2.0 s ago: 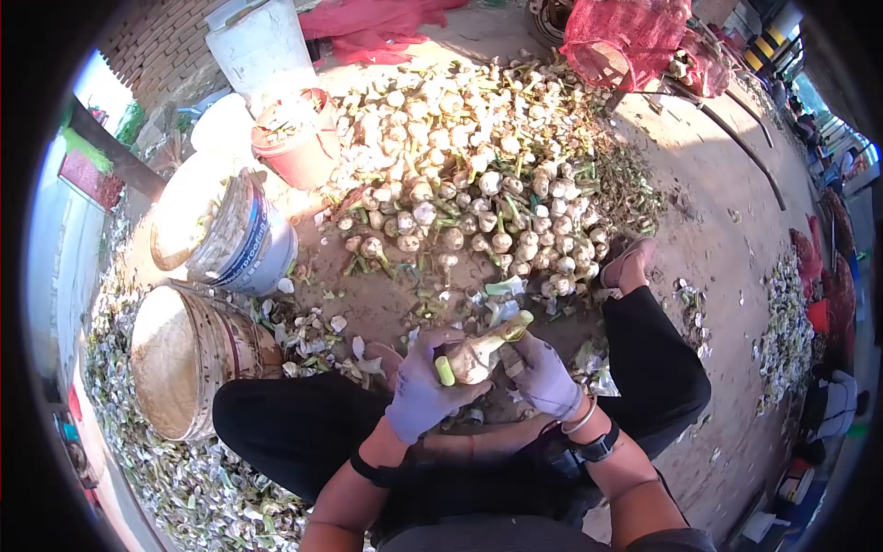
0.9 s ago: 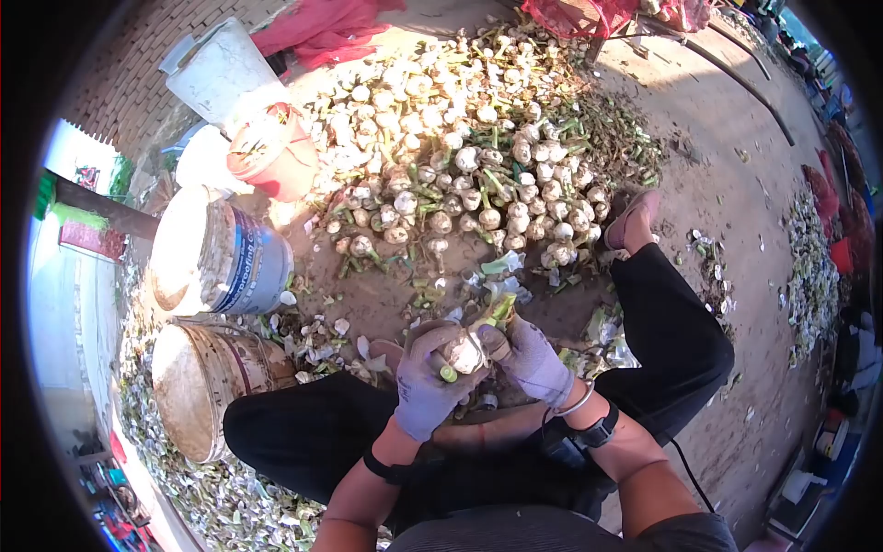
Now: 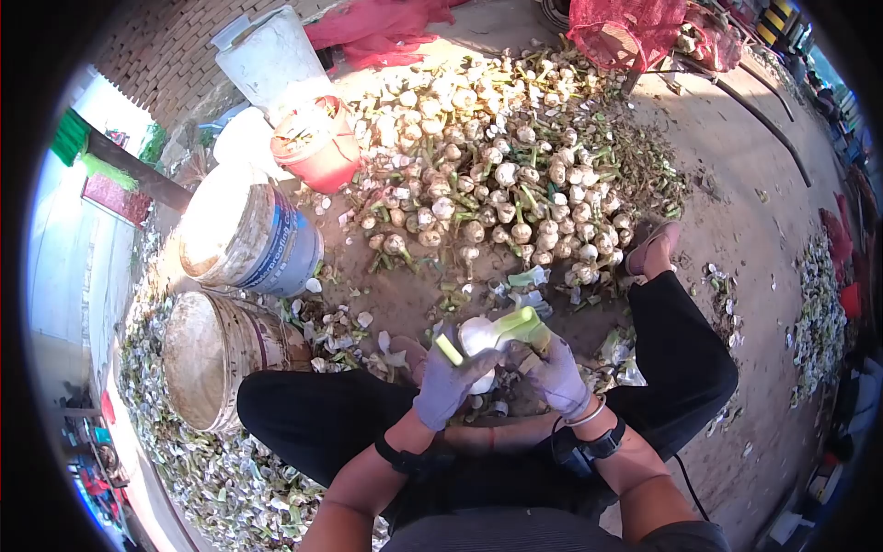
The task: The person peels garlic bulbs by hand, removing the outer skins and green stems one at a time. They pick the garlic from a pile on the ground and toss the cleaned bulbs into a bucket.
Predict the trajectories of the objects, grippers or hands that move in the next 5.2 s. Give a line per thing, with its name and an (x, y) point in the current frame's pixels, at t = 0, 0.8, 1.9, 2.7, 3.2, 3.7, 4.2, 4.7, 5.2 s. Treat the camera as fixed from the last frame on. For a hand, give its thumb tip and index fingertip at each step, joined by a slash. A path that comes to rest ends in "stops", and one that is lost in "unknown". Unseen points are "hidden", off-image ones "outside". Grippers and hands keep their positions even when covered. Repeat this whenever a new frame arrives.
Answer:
peeled white garlic bulb with green stem: (477, 379) (466, 393) (482, 387) (450, 368) (448, 372) (442, 364) (436, 356) (431, 348) (180, 284)
garlic bulb with green stem: (479, 337) (486, 352) (495, 350) (471, 340) (466, 345) (463, 351) (470, 358) (419, 321) (150, 269)
left hand: (483, 348)/(477, 325) (483, 375)/(483, 328) (489, 367)/(490, 331) (457, 349)/(451, 336) (452, 355)/(451, 343) (455, 364)/(449, 352) (452, 372)/(448, 359) (391, 325)/(422, 307) (149, 288)/(152, 268)
right hand: (509, 347)/(504, 332) (549, 320)/(552, 301) (513, 337)/(508, 327) (488, 338)/(502, 322) (492, 347)/(502, 339) (481, 357)/(486, 345) (500, 346)/(501, 343) (461, 388)/(447, 374) (503, 346)/(493, 341)

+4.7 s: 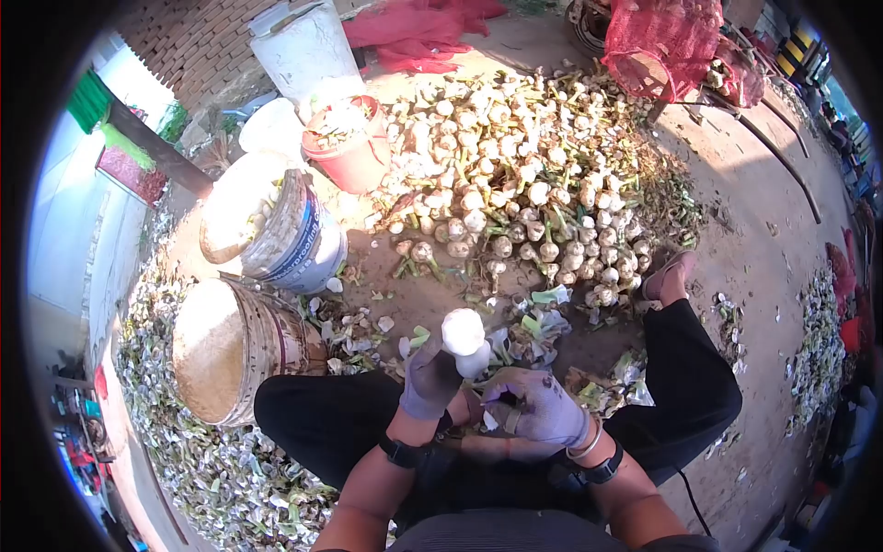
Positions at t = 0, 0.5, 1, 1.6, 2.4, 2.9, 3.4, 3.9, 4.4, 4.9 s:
peeled white garlic bulb with green stem: (472, 359) (210, 271) hidden hidden hidden hidden hidden hidden hidden hidden
garlic bulb with green stem: (462, 331) (177, 251) hidden hidden hidden hidden hidden hidden hidden hidden
garlic bulb with green stem: hidden hidden hidden hidden (575, 375) (566, 351) (562, 352) (509, 334) (506, 335) (508, 325)
left hand: (435, 334)/(465, 318) (174, 272)/(179, 250) (550, 407)/(551, 390) (552, 304)/(554, 304) (561, 385)/(580, 370) (565, 348)/(562, 333) (554, 348)/(567, 347) (490, 306)/(527, 294) (485, 310)/(514, 288) (485, 308)/(511, 308)
right hand: (504, 399)/(492, 385) (544, 361)/(533, 355) (533, 388)/(542, 355) (617, 250)/(621, 246) (593, 348)/(572, 346) (599, 357)/(590, 339) (606, 346)/(589, 336) (577, 391)/(566, 375) (551, 341)/(541, 341) (527, 334)/(529, 319)

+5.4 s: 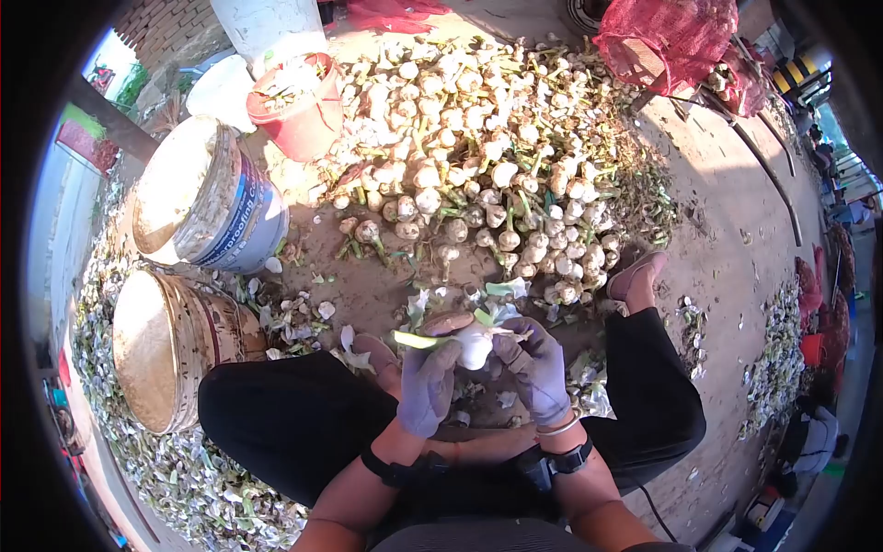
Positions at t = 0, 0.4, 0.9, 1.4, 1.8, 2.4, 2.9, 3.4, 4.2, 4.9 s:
garlic bulb with green stem: (472, 346) (425, 323) (438, 347) (475, 404) (485, 424) (486, 404) (490, 423) (481, 411) (484, 396) (442, 354)
garlic bulb with green stem: hidden hidden (472, 389) (499, 391) (499, 392) (496, 369) (515, 397) (501, 377) (498, 357) (447, 322)
left hand: (447, 343)/(459, 317) (408, 300)/(422, 287) (429, 330)/(433, 304) (515, 411)/(499, 364) (496, 404)/(500, 377) (501, 383)/(491, 355) (515, 403)/(511, 374) (498, 391)/(500, 362) (495, 368)/(495, 344) (455, 333)/(451, 317)
right hand: (494, 339)/(495, 326) (502, 233)/(513, 235) (469, 353)/(466, 345) (548, 358)/(524, 353) (525, 378)/(508, 369) (529, 380)/(522, 357) (555, 395)/(543, 379) (558, 354)/(555, 338) (529, 361)/(525, 347) (482, 219)/(499, 228)

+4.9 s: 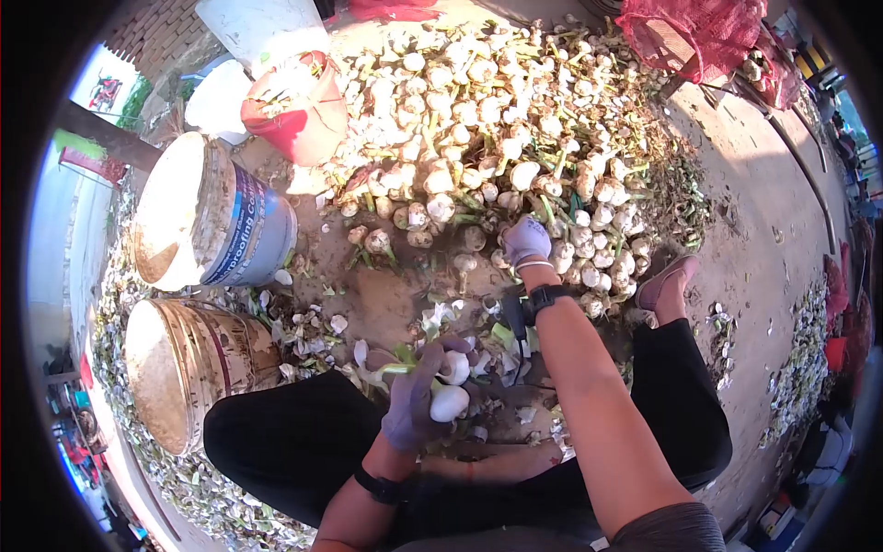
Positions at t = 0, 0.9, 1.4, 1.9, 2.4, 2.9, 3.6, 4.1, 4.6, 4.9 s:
garlic bulb with green stem: (447, 402) (462, 476) (480, 480) (496, 465) (487, 482) (483, 466) (462, 455) (302, 381) hidden hidden
garlic bulb with green stem: hidden (492, 425) (508, 432) (524, 419) (521, 435) (498, 425) (496, 411) (295, 315) hidden hidden
garlic bulb with green stem: hidden hidden hidden hidden hidden hidden hidden hidden (433, 360) (461, 429)
left hand: (461, 380)/(458, 360) (501, 458)/(484, 407) (509, 458)/(503, 407) (518, 439)/(514, 402) (522, 455)/(521, 415) (508, 441)/(488, 405) (476, 425)/(479, 400) (266, 335)/(287, 308) (368, 354)/(376, 320) (488, 453)/(461, 404)
right hand: (500, 227)/(519, 237) (540, 448)/(528, 426) (542, 429)/(526, 427) (554, 429)/(543, 420) (570, 432)/(556, 418) (521, 444)/(534, 422) (529, 398)/(525, 390) (487, 341)/(491, 326) (462, 357)/(459, 345) (510, 416)/(493, 394)

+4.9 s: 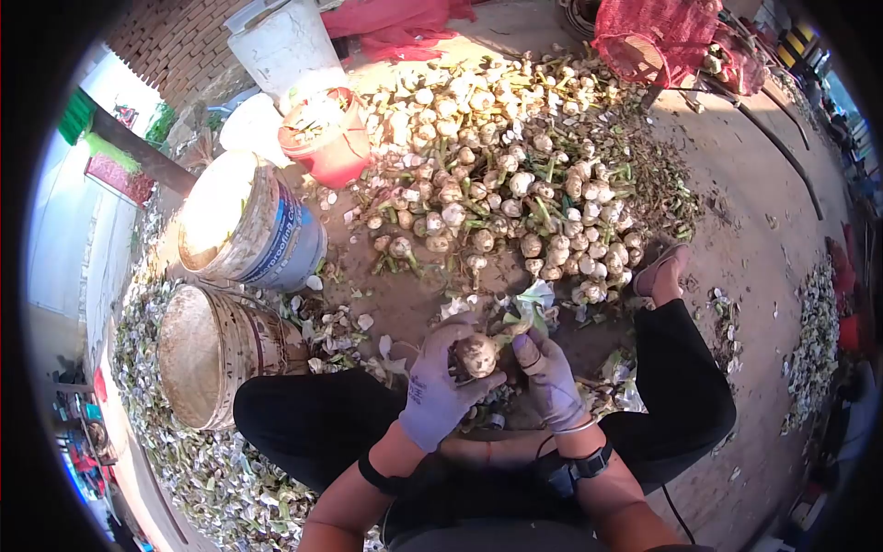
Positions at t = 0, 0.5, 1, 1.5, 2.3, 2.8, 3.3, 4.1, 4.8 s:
garlic bulb with green stem: (475, 356) (503, 381) (513, 360) (479, 335) (500, 346) (522, 366) (519, 419) (503, 400) (492, 397)
garlic bulb with green stem: hidden hidden hidden hidden hidden (551, 347) (540, 386) (520, 366) (513, 374)
left hand: (498, 377)/(473, 329) (508, 395)/(499, 351) (503, 357)/(520, 350) (466, 318)/(508, 301) (506, 320)/(509, 312) (544, 371)/(540, 325) (542, 405)/(529, 360) (515, 362)/(534, 352) (501, 364)/(510, 350)
right hand: (514, 338)/(500, 330) (535, 386)/(529, 368) (552, 354)/(539, 336) (591, 425)/(552, 433) (598, 283)/(603, 285) (594, 327)/(579, 332) (569, 385)/(549, 364) (567, 361)/(553, 344) (551, 394)/(547, 386)

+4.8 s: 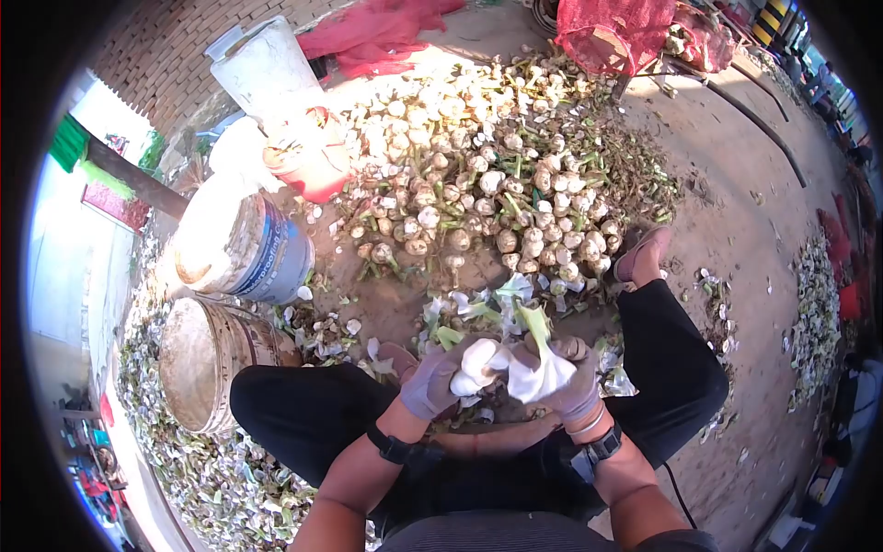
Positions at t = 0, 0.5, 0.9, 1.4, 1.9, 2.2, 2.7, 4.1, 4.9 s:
garlic bulb with green stem: (465, 382) (452, 370) (418, 348) (290, 295) hidden hidden hidden hidden hidden
garlic bulb with green stem: (481, 359) (456, 334) (407, 309) (273, 268) hidden hidden hidden hidden hidden
small garlic bulb with green stem: hidden hidden hidden hidden (457, 244) (468, 322) (475, 370) hidden hidden
left hand: (470, 350)/(480, 337) (451, 342)/(470, 328) (390, 319)/(420, 303) (253, 282)/(273, 266) (423, 271)/(416, 245) (473, 341)/(460, 299) (473, 381)/(463, 350) (296, 127)/(315, 136) (483, 378)/(459, 336)
right hand: (519, 376)/(516, 368) (484, 374)/(484, 355) (454, 372)/(460, 350) (492, 275)/(491, 260) (477, 229)/(481, 237) (488, 290)/(468, 294) (497, 364)/(487, 374) (532, 219)/(542, 210) (501, 346)/(485, 345)

